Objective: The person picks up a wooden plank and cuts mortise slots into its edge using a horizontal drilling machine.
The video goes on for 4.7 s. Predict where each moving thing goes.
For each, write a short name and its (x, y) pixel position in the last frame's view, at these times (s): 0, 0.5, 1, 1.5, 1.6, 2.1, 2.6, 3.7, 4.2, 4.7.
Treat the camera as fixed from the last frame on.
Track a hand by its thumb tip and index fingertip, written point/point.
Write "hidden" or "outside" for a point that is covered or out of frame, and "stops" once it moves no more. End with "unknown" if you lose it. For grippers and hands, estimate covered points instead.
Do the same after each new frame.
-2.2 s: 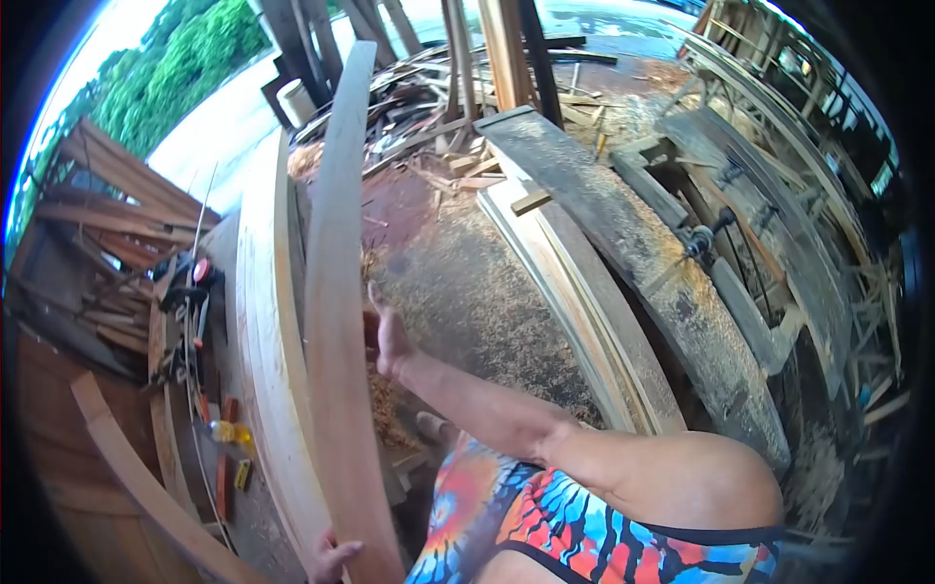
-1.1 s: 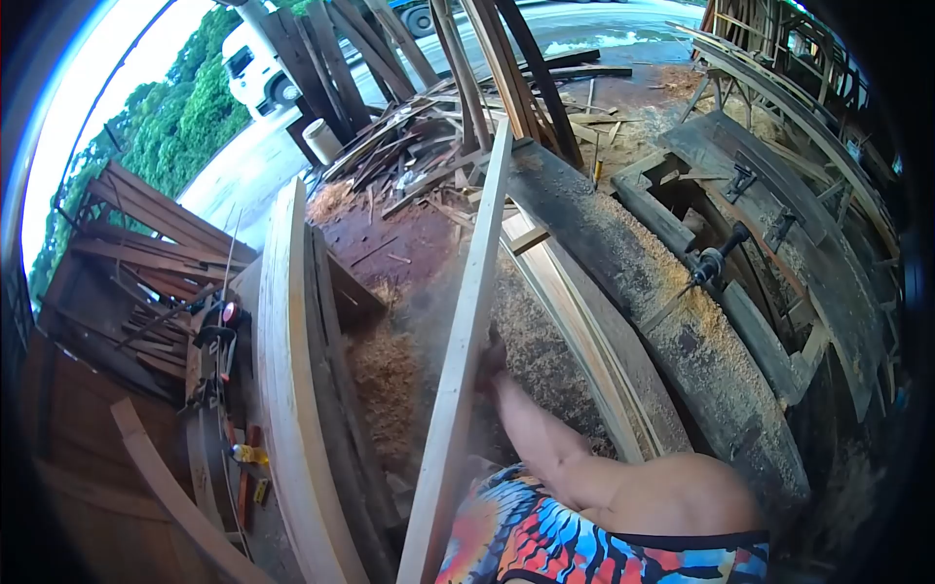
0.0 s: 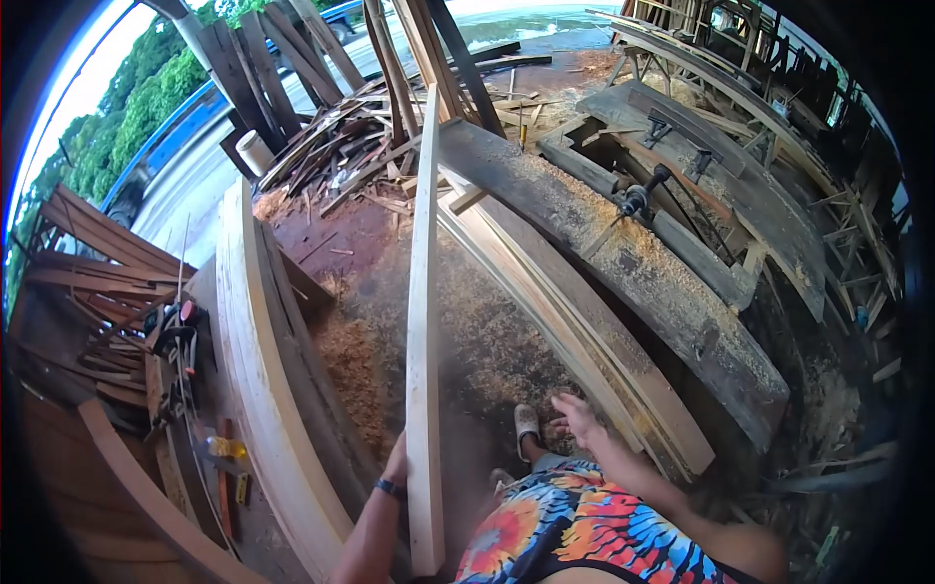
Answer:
long pale wooden plank: (422, 321) (447, 328) (523, 295) (568, 258) (571, 250) (569, 258) (527, 248) (506, 197) (518, 198) (541, 208)
left hand: (406, 426)/(427, 428) (442, 373)/(460, 377) (528, 348)/(546, 349) (607, 345)/(602, 359) (608, 351)/(605, 362) (515, 336)/(514, 341) (529, 282)/(518, 276) (514, 189)/(521, 187) (476, 183)/(500, 162) (472, 168)/(490, 160)
right hand: (552, 398)/(557, 395) (563, 459)/(566, 444) (606, 479)/(611, 422) (663, 408)/(651, 405) (677, 397)/(663, 397) (701, 383)/(696, 392) (693, 412)/(698, 417) (691, 320)/(695, 331) (667, 312)/(672, 327) (651, 297)/(648, 310)

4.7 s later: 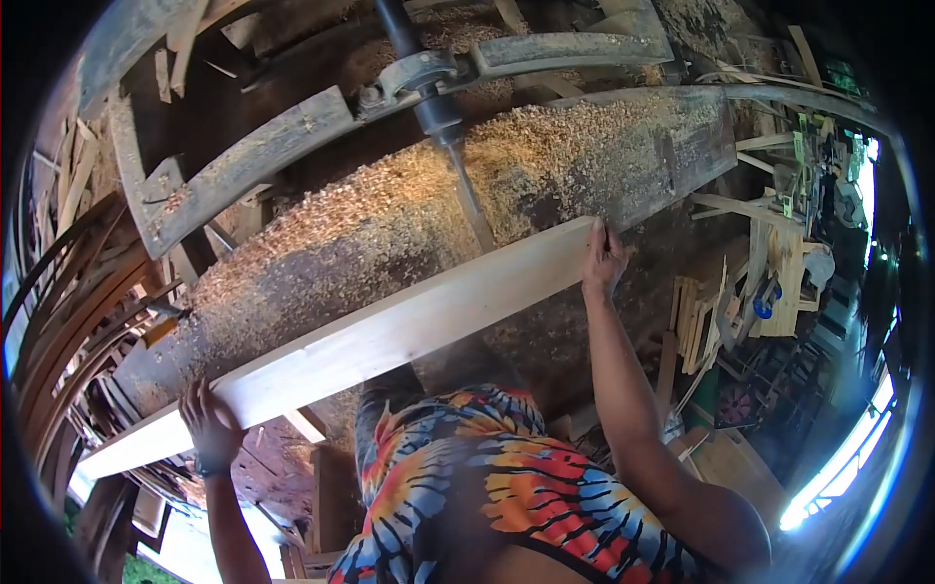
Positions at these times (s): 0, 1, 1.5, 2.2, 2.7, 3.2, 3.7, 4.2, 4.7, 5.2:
long pale wooden plank: (358, 345) (358, 351) (356, 314) (356, 306) (237, 391) (228, 391) (343, 313) (369, 291) stops
left hand: (224, 412)/(201, 379) (257, 408)/(239, 369) (241, 393)/(225, 351) (239, 387)/(224, 349) (252, 382)/(236, 346) (249, 382)/(233, 346) (243, 391)/(223, 342) (321, 338)/(309, 284) (325, 337)/(311, 281) (328, 336)/(312, 279)
right hand: (598, 220)/(593, 220) (557, 263)/(552, 255) (543, 211)/(538, 211) (543, 203)/(538, 206) (546, 187)/(540, 189) (529, 174)/(526, 176) (543, 198)/(536, 203) stops

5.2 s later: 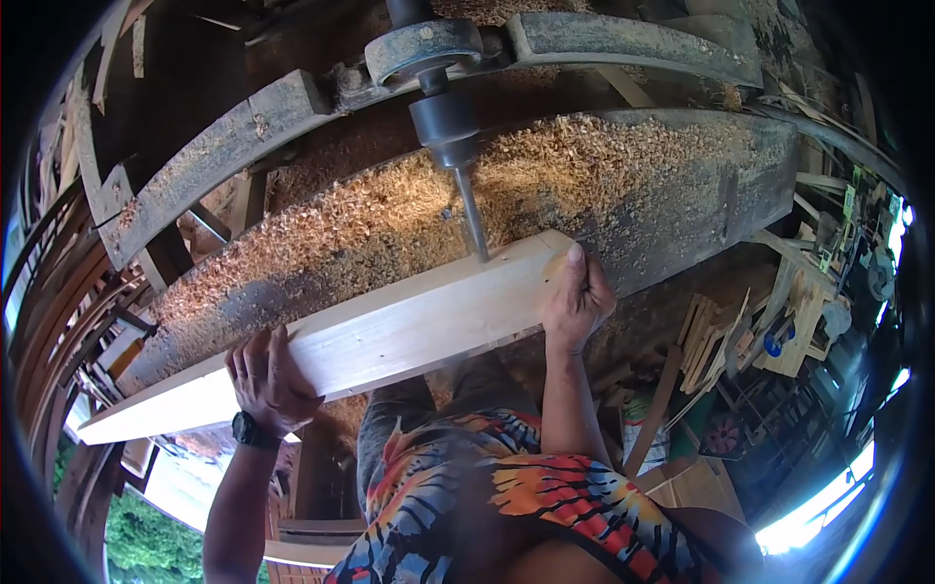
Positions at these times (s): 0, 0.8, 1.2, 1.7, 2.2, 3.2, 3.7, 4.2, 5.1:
long pale wooden plank: (345, 346) (347, 344) (346, 343) (343, 344) (311, 357) (296, 334) (299, 325) (295, 311) (280, 367)
left hand: (302, 375)/(281, 323) (302, 373)/(281, 323) (302, 375)/(279, 322) (297, 375)/(275, 318) (266, 393)/(204, 389) (166, 382)/(174, 362) (161, 379)/(168, 360) (156, 374)/(164, 355) (243, 331)/(239, 329)
right hand: (572, 249)/(564, 249) (579, 245)/(564, 256) (573, 243)/(565, 243) (569, 237)/(564, 228) (576, 229)/(565, 226) (572, 221)/(563, 232) (572, 211)/(566, 210) (570, 194)/(565, 192) (572, 235)/(566, 214)

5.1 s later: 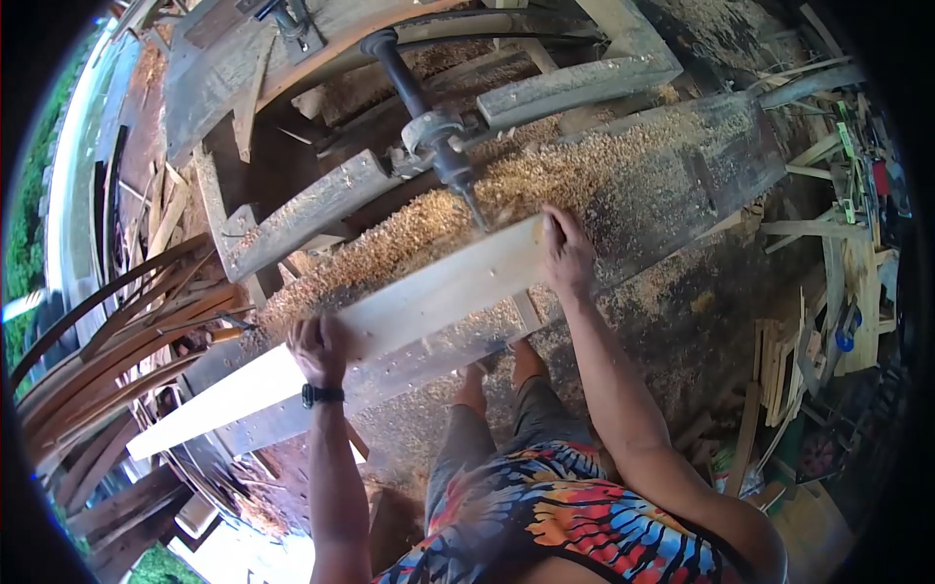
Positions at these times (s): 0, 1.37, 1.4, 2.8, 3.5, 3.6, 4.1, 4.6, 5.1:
long pale wooden plank: (351, 331) (370, 328) (370, 329) (367, 325) (375, 320) (372, 320) (366, 322) (361, 324) (354, 331)
left hand: (326, 319)/(323, 321) (326, 350)/(302, 330) stops
right hand: (549, 218)/(544, 209) (520, 260)/(521, 241) stops

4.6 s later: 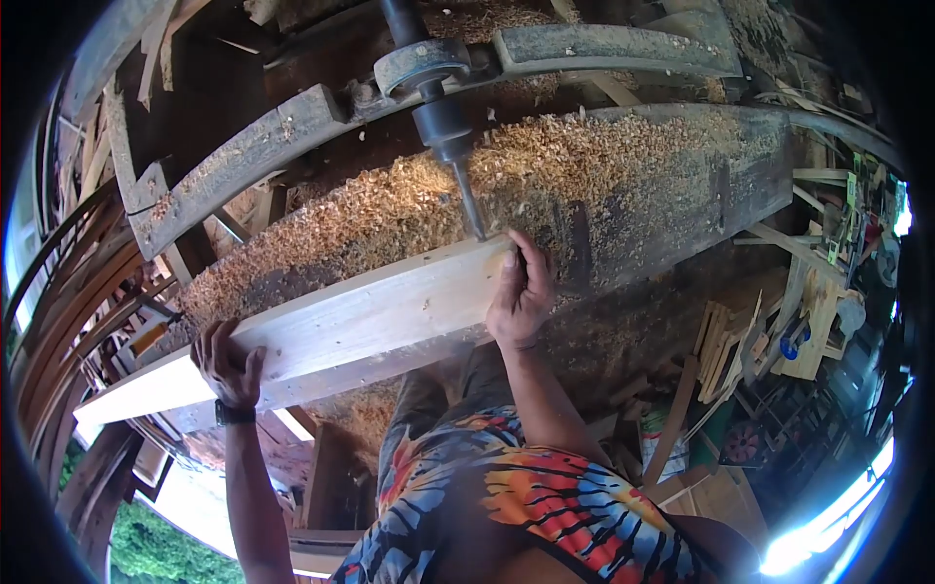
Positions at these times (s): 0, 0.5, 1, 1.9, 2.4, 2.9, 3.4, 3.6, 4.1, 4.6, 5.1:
long pale wooden plank: (307, 334) (299, 343) (302, 334) (281, 336) (282, 333) (282, 323) (284, 312) (279, 311) (269, 307) (270, 327) (289, 345)
left hand: (262, 347)/(230, 322) (265, 348)/(234, 327) (262, 344)/(231, 324) (175, 366)/(187, 356) (172, 362)/(185, 360) (168, 359)/(181, 354) (163, 353)/(172, 343) (162, 353)/(173, 342) (169, 345)/(159, 348) (299, 344)/(230, 289) (312, 359)/(258, 287)
right hand: (510, 254)/(512, 230) (511, 264)/(514, 240) (509, 253)/(511, 231) (513, 245)/(511, 224) (512, 241)/(509, 218) (507, 232)/(507, 209) (504, 217)/(504, 193) (502, 212)/(502, 189) (500, 206)/(503, 183) (497, 202)/(499, 181) (508, 239)/(511, 220)

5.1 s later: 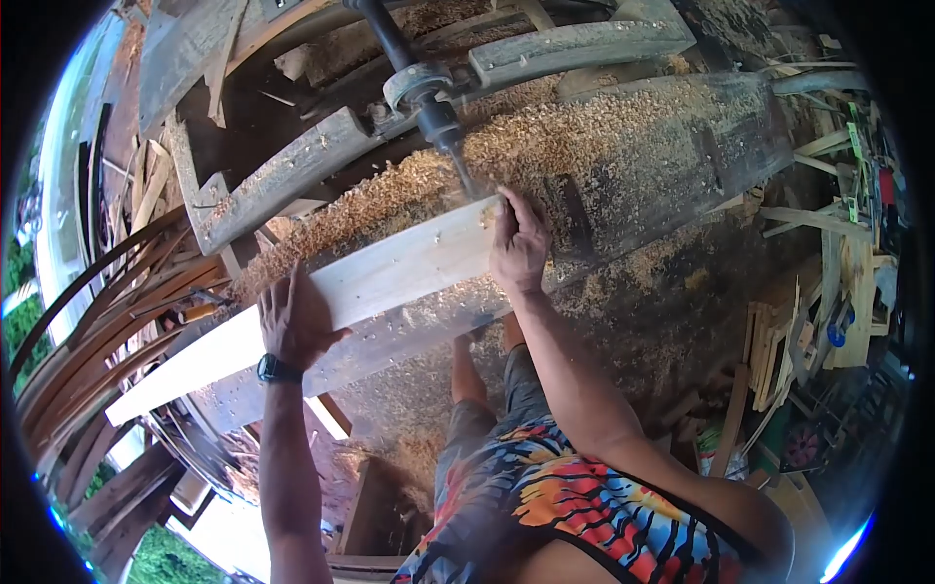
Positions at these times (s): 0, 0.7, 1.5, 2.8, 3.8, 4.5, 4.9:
long pale wooden plank: (318, 302) (342, 303) (345, 294) (345, 284) (328, 264) (327, 265) (344, 305)
left hand: (342, 336)/(298, 259) (342, 345)/(309, 274) (337, 343)/(310, 272) (337, 336)/(309, 265) (332, 324)/(297, 252) (349, 305)/(304, 232) (363, 339)/(338, 268)
right hand: (500, 203)/(501, 188) (513, 233)/(515, 215) (514, 231)/(515, 208) (513, 218)/(514, 196) (499, 189)/(500, 169) (493, 176)/(493, 158) (523, 236)/(524, 216)

